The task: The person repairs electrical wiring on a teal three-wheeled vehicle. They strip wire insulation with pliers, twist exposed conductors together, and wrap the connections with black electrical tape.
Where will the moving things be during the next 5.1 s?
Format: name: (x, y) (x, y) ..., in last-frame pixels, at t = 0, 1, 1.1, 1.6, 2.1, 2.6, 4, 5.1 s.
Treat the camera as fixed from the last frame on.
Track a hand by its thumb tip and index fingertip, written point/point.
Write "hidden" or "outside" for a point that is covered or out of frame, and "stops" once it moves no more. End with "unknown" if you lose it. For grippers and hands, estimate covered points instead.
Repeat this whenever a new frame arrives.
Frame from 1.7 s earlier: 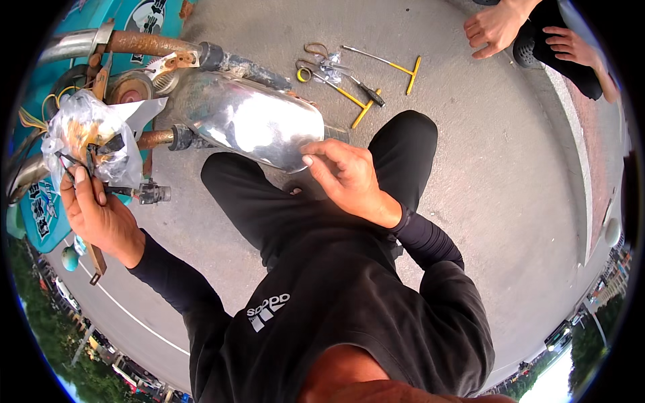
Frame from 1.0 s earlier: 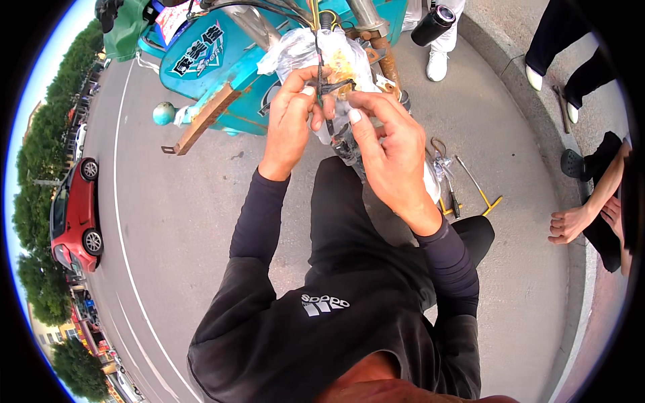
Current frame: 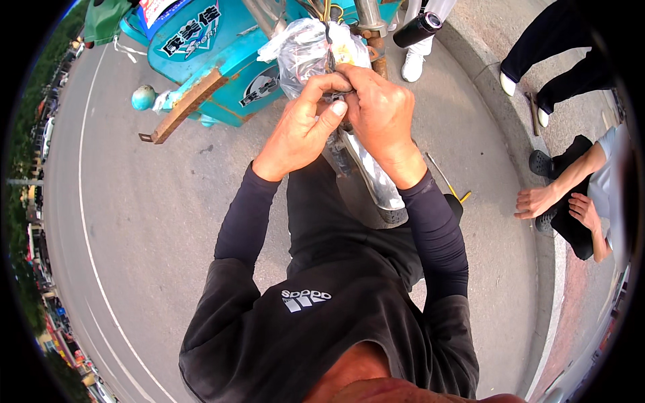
wire bundle with ignition switch: (337, 99) (329, 85) (330, 85) (342, 88) (340, 72) (348, 76) (341, 85) (317, 63)
strip of black electrical tape: (338, 93) (357, 52) (357, 58) (343, 71) (346, 58) (361, 48) (369, 62) (342, 44)
left hand: (343, 104)/(343, 84) (325, 75)/(336, 62) (329, 78)/(331, 68) (347, 99)/(337, 89) (343, 87)/(330, 66) (355, 91)/(334, 65) (337, 75)/(349, 64) (326, 64)/(319, 51)
right hand: (348, 86)/(345, 71) (357, 53)/(362, 41) (381, 53)/(390, 31) (348, 71)/(343, 67) (335, 67)/(339, 64) (368, 21)/(374, 12) (391, 55)/(385, 35) (355, 53)/(356, 22)

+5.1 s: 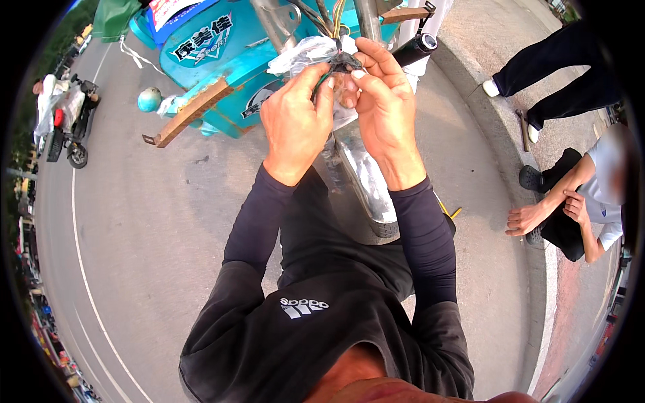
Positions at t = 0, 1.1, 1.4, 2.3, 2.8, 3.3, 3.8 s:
wire bundle with ignition switch: (322, 80) (315, 87) (304, 98) (329, 96) (352, 95) (350, 88) (349, 84)
strip of black electrical tape: (347, 62) (322, 66) (324, 72) (323, 71) (318, 78) (323, 80) (339, 95)
left hand: (330, 81)/(324, 68) (310, 75)/(310, 67) (306, 74)/(308, 66) (311, 72)/(317, 64) (306, 64)/(313, 65) (314, 90)/(307, 90) (337, 132)/(339, 119)
right hand: (358, 72)/(360, 42) (316, 72)/(317, 77) (322, 81)/(317, 89) (323, 78)/(330, 85) (347, 75)/(346, 83) (339, 78)/(336, 86) (338, 87)/(347, 69)

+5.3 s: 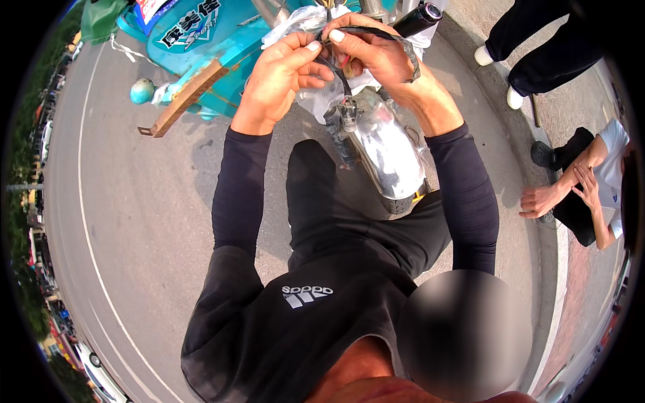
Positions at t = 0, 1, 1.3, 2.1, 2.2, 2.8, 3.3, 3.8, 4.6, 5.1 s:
wire bundle with ignition switch: (339, 74) (348, 62) (335, 68) (343, 75) (344, 75) (332, 71) (332, 72) (332, 64) (331, 61) (328, 67)
strip of black electrical tape: (378, 33) (332, 59) (329, 55) (331, 52) (332, 53) (331, 48) (336, 49) (350, 59) (350, 64) (339, 57)
left hand: (314, 41)/(326, 44) (322, 44)/(323, 55) (331, 68)/(315, 73) (332, 59)/(325, 52) (333, 59)/(326, 53) (322, 50)/(323, 48) (339, 54)/(332, 48) (332, 53)/(337, 55) (336, 55)/(329, 53) (326, 54)/(317, 56)
right hand: (335, 37)/(325, 36) (348, 55)/(341, 59) (331, 73)/(334, 58) (340, 60)/(336, 53) (341, 57)/(337, 49) (336, 55)/(334, 53) (352, 49)/(360, 51) (366, 67)/(365, 64) (364, 74)/(364, 75) (344, 55)/(341, 56)

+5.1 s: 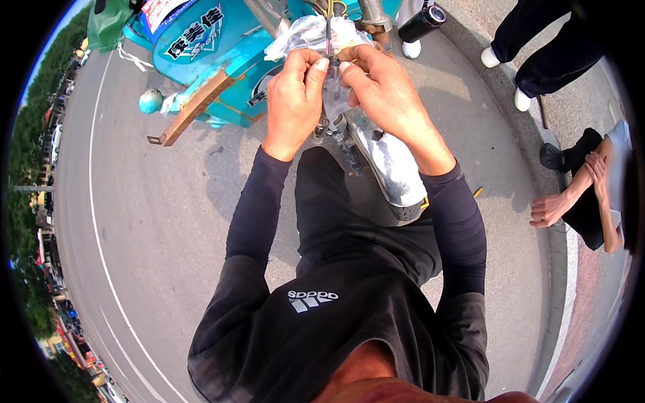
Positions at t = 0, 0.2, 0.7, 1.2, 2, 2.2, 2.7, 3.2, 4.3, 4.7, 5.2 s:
wire bundle with ignition switch: (329, 76) (325, 75) (320, 58) (328, 83) (326, 71) (329, 77) (326, 64) (327, 67) (326, 82) (324, 76) (324, 69)
strip of black electrical tape: (338, 65) (329, 61) (338, 187) (478, 152) (441, 153) stops
left hand: (326, 63)/(318, 64) (325, 60)/(321, 67) (319, 37)/(325, 42) (329, 64)/(328, 54) (327, 71)/(322, 43) (321, 56)/(326, 55) (324, 64)/(320, 65) (324, 75)/(310, 55) (312, 63)/(320, 51) (312, 63)/(315, 63) (326, 80)/(320, 76)
right hand: (344, 63)/(341, 64) (332, 62)/(342, 67) (273, 217)/(277, 216) (485, 154)/(495, 138) (329, 63)/(323, 59) (328, 68)/(328, 63) (325, 69)/(330, 59) (328, 64)/(331, 62) (327, 59)/(334, 69) (326, 79)/(333, 72) (327, 64)/(321, 67)

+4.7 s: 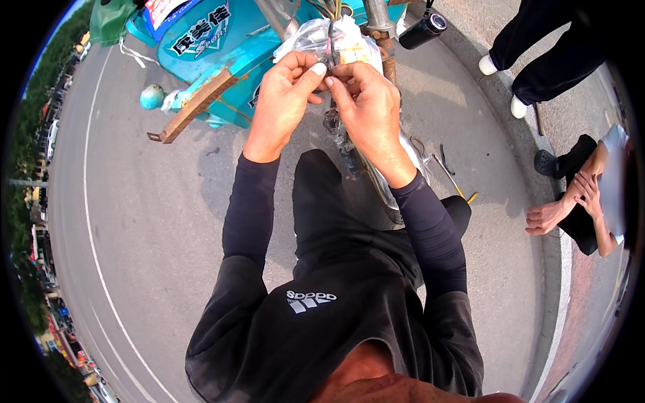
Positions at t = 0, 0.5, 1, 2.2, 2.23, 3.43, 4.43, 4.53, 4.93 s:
wire bundle with ignition switch: (332, 79) (332, 71) (333, 67) (346, 65) (346, 66) (353, 70) (348, 63) (346, 62) (340, 71)
left hand: (321, 65)/(323, 65) (334, 83)/(328, 78) (330, 72)/(324, 61) (345, 80)/(344, 70) (346, 80)/(344, 70) (345, 78)/(348, 68) (344, 82)/(346, 71) (344, 83)/(346, 71) (348, 106)/(353, 96)
right hand: (334, 82)/(340, 75) (336, 66)/(328, 69) (341, 65)/(341, 62) (352, 61)/(356, 66) (353, 61)/(357, 66) (362, 82)/(365, 83) (348, 60)/(357, 68) (346, 60)/(352, 71) (362, 21)/(373, 29)

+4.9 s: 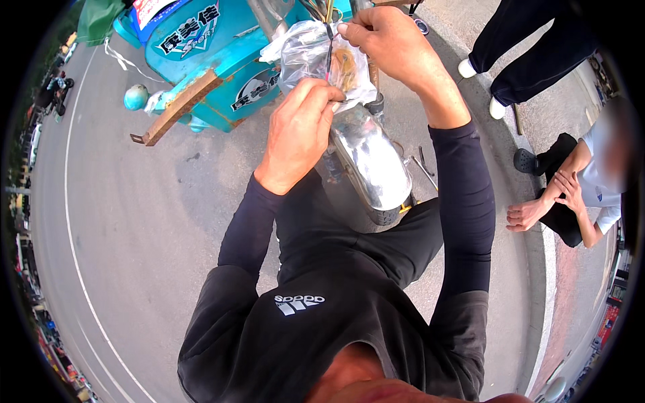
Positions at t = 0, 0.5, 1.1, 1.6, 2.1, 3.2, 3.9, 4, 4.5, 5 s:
wire bundle with ignition switch: (329, 71) (330, 75) (319, 79) (320, 76) (323, 78) (325, 86) stops
small clear plastic bag of parts: hidden hidden (405, 163) (405, 163) (405, 163) (405, 163) (405, 170) (408, 170) (460, 160) (430, 169)
brown-handled scissors: hidden (400, 152) (400, 152) (400, 152) (400, 152) (400, 152) (400, 181) (400, 179) (415, 194) (415, 194)
left hand: (334, 104)/(340, 95) (321, 120)/(336, 112) (304, 122)/(320, 114) (308, 120)/(320, 111) (308, 118)/(319, 114) (319, 187)/(325, 177) (334, 212)/(344, 196) (335, 211)/(343, 196) (395, 175)/(401, 153) (409, 147)/(407, 129)
right hand: (351, 23)/(361, 30) (373, 19)/(377, 13) (382, 29)/(381, 22) (347, 46)/(359, 35) (353, 0)/(359, 11) (403, 157)/(405, 151) (402, 165)/(401, 163) (405, 163)/(403, 162) (458, 147)/(453, 146) (424, 145)/(425, 133)

